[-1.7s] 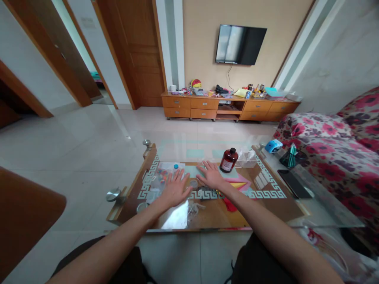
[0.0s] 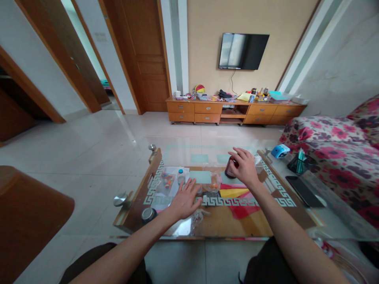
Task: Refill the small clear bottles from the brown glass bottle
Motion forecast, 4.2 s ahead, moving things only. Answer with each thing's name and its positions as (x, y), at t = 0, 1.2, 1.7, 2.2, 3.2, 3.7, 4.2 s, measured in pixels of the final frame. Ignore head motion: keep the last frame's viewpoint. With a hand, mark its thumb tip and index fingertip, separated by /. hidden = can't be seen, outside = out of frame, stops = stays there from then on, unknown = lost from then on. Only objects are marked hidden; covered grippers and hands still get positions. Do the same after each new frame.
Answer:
brown glass bottle: (232, 168) (233, 167) (232, 167) (231, 167) (231, 166) (220, 170) (205, 179)
black bottle cap: hidden (237, 156) (236, 156) (236, 156) (236, 156) (223, 160) (206, 169)
right hand: (233, 161)/(229, 153) (232, 165)/(235, 152) (230, 166)/(234, 151) (230, 166)/(234, 152) (230, 166)/(233, 152) (218, 171)/(221, 155) (203, 183)/(203, 164)

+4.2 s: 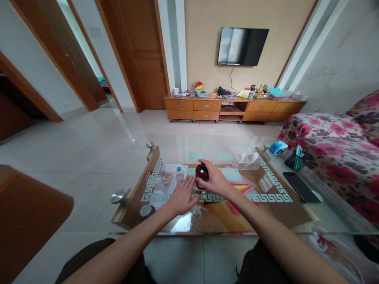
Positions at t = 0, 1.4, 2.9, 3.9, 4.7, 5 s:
small clear bottle: (243, 159) (243, 159) (224, 161) (221, 163) stops
small clear bottle: (253, 159) hidden hidden (231, 161) hidden hidden
right hand: (200, 179)/(199, 161) (240, 157)/(250, 147) (222, 164)/(225, 156) (230, 164)/(230, 149) (230, 165)/(228, 152) (230, 165)/(228, 152)

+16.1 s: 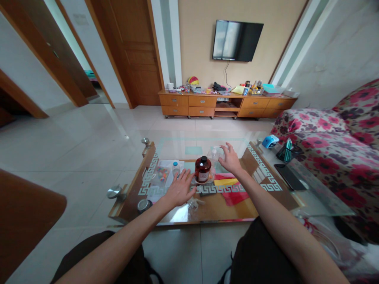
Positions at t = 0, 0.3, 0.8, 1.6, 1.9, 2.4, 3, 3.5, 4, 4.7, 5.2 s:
brown glass bottle: (203, 170) (203, 170) (203, 170) (203, 170) (203, 170) (203, 170) (203, 170) (203, 170) (200, 170) (199, 172) (194, 173)
black bottle cap: (204, 159) (204, 159) (204, 159) (204, 159) (204, 159) (204, 159) (204, 159) (204, 159) (200, 160) (200, 160) (194, 164)
left hand: (196, 188)/(194, 175) (196, 188)/(194, 175) (195, 188)/(194, 175) (194, 189)/(192, 174) (194, 189)/(193, 174) (195, 189)/(193, 174) (191, 190)/(193, 176) (181, 163)/(182, 154) (199, 177)/(199, 159) (196, 181)/(195, 158) (200, 180)/(198, 159)
right hand: (221, 158)/(221, 147) (221, 158)/(220, 147) (220, 158)/(220, 147) (210, 162)/(207, 150) (209, 162)/(204, 152) (210, 162)/(204, 152) (215, 160)/(210, 148) (208, 154)/(207, 150) (203, 157)/(203, 163) (200, 164)/(199, 158) (194, 168)/(194, 161)

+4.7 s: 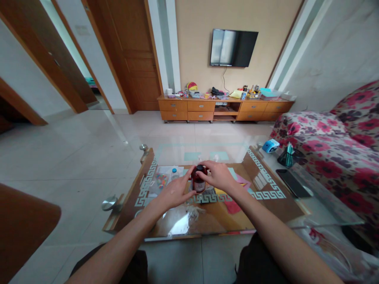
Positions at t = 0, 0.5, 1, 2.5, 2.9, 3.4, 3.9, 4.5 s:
brown glass bottle: (199, 180) (193, 182) (193, 181) (193, 182) (193, 182) (194, 182) (192, 181) (163, 166)
black bottle cap: (200, 168) (193, 172) (193, 173) (208, 171) (210, 179) stops
left hand: (195, 192)/(194, 167) (200, 191)/(197, 168) (198, 190)/(195, 170) (198, 192)/(195, 170) (198, 192)/(195, 170) (197, 193)/(195, 170) (198, 191)/(195, 171) (171, 171)/(161, 158)
right hand: (199, 173)/(198, 167) (193, 178)/(193, 171) (195, 177)/(192, 171) (209, 175)/(207, 171) (210, 184)/(209, 181) stops

